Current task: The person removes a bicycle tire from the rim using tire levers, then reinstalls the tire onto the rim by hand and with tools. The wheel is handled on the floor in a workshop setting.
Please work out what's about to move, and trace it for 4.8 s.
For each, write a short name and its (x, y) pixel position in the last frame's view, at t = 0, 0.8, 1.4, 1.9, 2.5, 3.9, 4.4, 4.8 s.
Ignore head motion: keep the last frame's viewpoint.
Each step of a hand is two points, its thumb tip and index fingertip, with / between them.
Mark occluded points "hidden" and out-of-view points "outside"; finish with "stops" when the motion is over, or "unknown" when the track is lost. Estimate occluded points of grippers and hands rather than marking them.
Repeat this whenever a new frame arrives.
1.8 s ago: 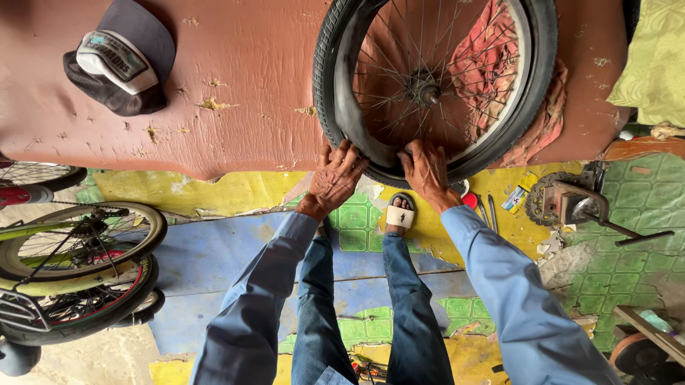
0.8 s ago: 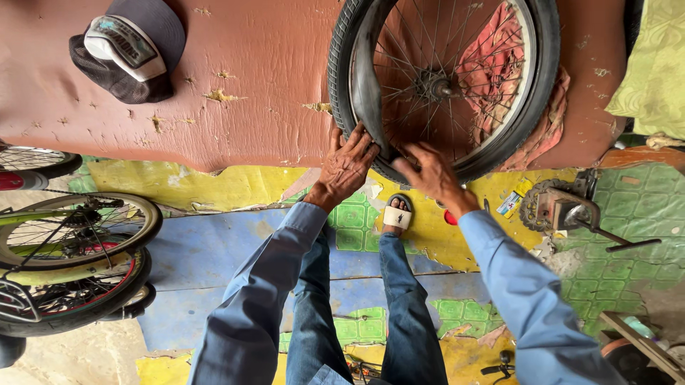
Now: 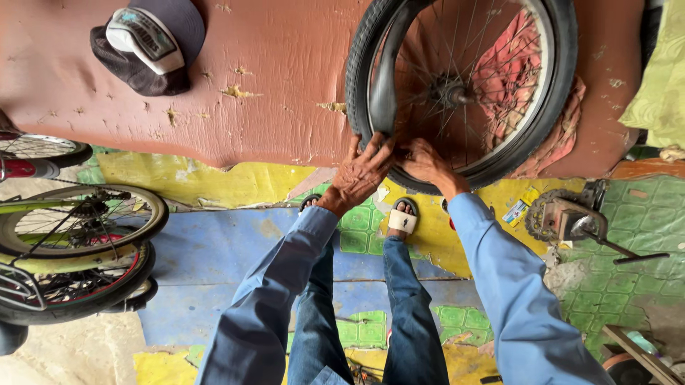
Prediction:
left hand: (381, 169)/(392, 155) (383, 164)/(390, 150) (401, 179)/(413, 161) (394, 181)/(406, 166) (360, 125)/(374, 108) (364, 141)/(381, 134) stops
right hand: (395, 156)/(393, 148) (383, 121)/(399, 126) (379, 124)/(391, 106) (373, 123)/(382, 137) (385, 111)/(389, 122) (387, 65)/(382, 64) (383, 59)/(378, 58) (392, 42)/(390, 42)

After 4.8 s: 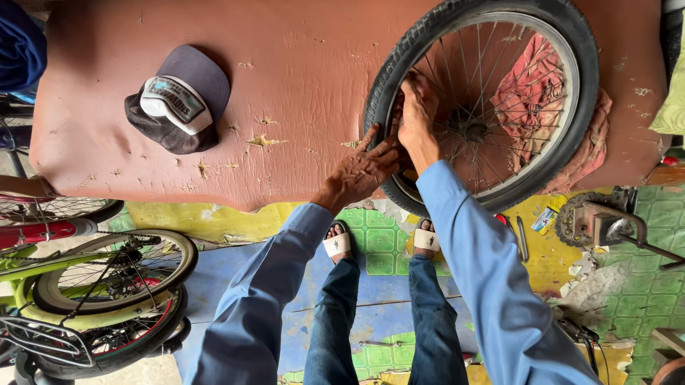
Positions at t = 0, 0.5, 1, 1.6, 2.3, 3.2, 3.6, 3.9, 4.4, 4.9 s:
bicycle wheel with black tire: (476, 118) (475, 118) (462, 122) (455, 114) stops
left hand: (383, 173)/(396, 166) (375, 177)/(388, 165) (381, 74)/(368, 61) (380, 75)/(355, 71) (373, 90)/(357, 87) (373, 98)/(351, 94) (374, 134)/(360, 137) (369, 137)/(360, 140) (367, 136)/(361, 137) (363, 135)/(361, 138)
right hand: (404, 78)/(402, 77) (402, 65)/(401, 77) (550, 138)/(598, 114) (567, 111)/(572, 108) (560, 108)/(555, 105) (564, 139)/(566, 139) (534, 164)/(536, 165) (542, 163)/(542, 157) (553, 161)/(537, 155) (537, 173)/(526, 165)

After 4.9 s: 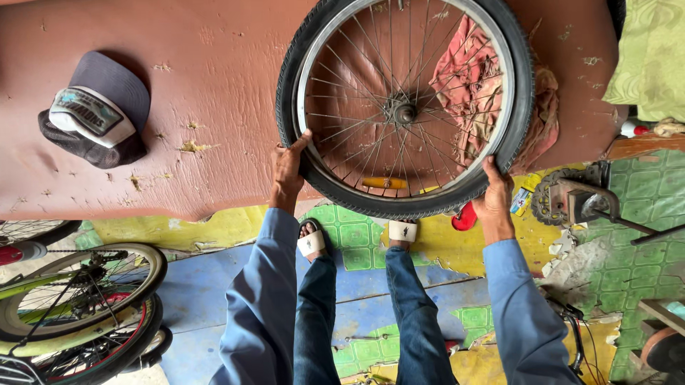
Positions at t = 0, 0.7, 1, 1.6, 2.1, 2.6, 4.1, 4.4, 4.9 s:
bicycle wheel with black tire: (405, 107) (401, 103) (400, 104) (388, 103) (414, 139) (425, 228) (390, 220) (393, 221) (374, 217)
left hand: (309, 136)/(308, 139) (319, 144)/(318, 148) (317, 143)/(317, 145) (325, 159)/(326, 161) (329, 183)/(319, 170) (396, 239)/(394, 220) (387, 217)/(399, 212) (379, 217)/(390, 207) (351, 218)/(362, 202)
right hand: (489, 159)/(479, 151) (489, 152)/(493, 144) (485, 154)/(479, 143) (459, 164)/(456, 162) (435, 240)/(427, 226) (378, 281)/(360, 280) (408, 237)/(411, 228) (404, 245)/(409, 232) (397, 239)/(398, 228)

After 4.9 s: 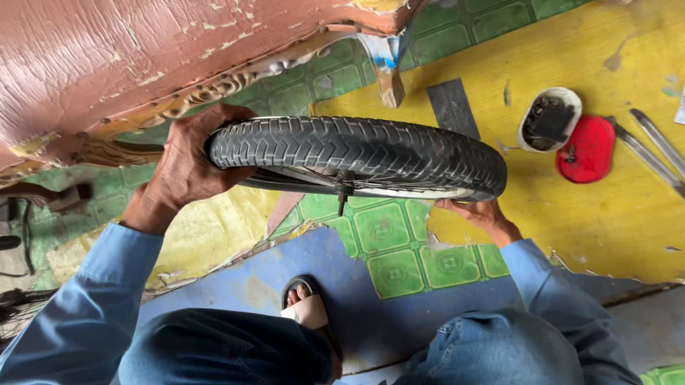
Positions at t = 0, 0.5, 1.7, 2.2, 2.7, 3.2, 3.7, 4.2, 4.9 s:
bicycle wheel with black tire: (355, 160) (380, 177) (333, 152) (335, 155) (340, 172) (363, 197) (445, 168) (453, 153) (461, 175)
left hand: (248, 161)/(248, 113) (287, 188)/(289, 140) (242, 140)/(220, 87) (239, 142)/(220, 97) (266, 165)/(247, 110) (339, 211)/(321, 137) (230, 186)/(279, 167) (344, 210)/(339, 204) (358, 189)/(353, 190)
right hand: (448, 199)/(446, 178) (488, 206)/(524, 142) (426, 202)/(425, 185) (428, 194)/(429, 181) (448, 199)/(457, 158) (473, 196)/(487, 141) (570, 180)/(575, 166) (568, 170)/(571, 152) (562, 195)/(563, 189)

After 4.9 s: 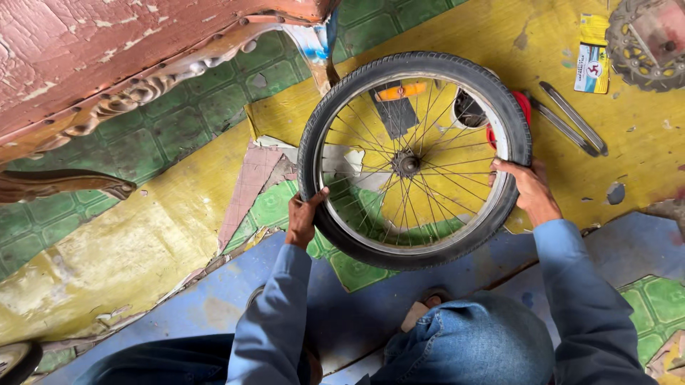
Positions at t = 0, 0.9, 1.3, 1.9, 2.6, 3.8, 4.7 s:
bicycle wheel with black tire: (412, 160) (407, 176) (407, 179) (404, 183) (433, 173) (444, 191) (436, 195)
metal tire lever: (574, 118) (574, 118) (595, 127) (586, 137) (530, 233) (534, 246) (534, 246)
left hand: (326, 189)/(323, 191) (327, 209)/(325, 207) (324, 209)/(322, 205) (323, 209)/(321, 205) (353, 186)/(349, 184) (379, 229)/(374, 228) (372, 226)/(367, 226)
right hand: (498, 162)/(499, 157) (510, 118)/(511, 125) (577, 136)/(590, 129) (583, 153)/(598, 151) (511, 237)/(512, 248) (423, 248)/(419, 237) (398, 269)/(409, 263)

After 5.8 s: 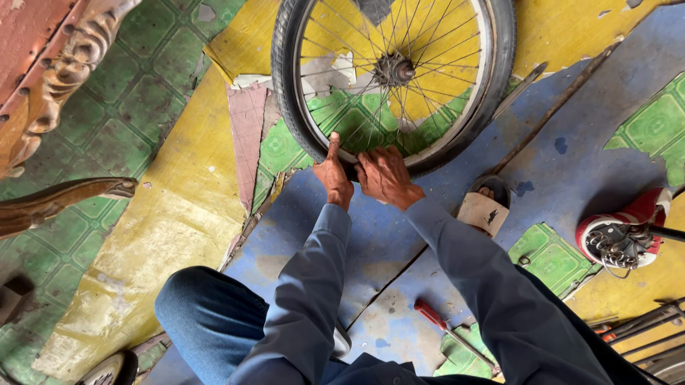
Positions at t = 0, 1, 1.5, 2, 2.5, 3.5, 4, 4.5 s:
bicycle wheel with black tire: (394, 68) (387, 71) (390, 64) (392, 75) (399, 74) (409, 85) (407, 85) (401, 92)
left hand: (335, 135)/(334, 144) (339, 145)/(332, 145) (338, 142)/(335, 145) (337, 148)/(332, 150) (339, 146)/(335, 147) (337, 145)/(336, 146) (336, 153)/(331, 152) (301, 87)/(300, 92)
right hand: (358, 168)/(363, 160) (369, 184)/(375, 168) (455, 141)/(449, 141) (496, 97)/(481, 101) (502, 74)/(493, 74) (514, 46)/(504, 50) (510, 39)/(502, 41) (503, 41)/(491, 49)

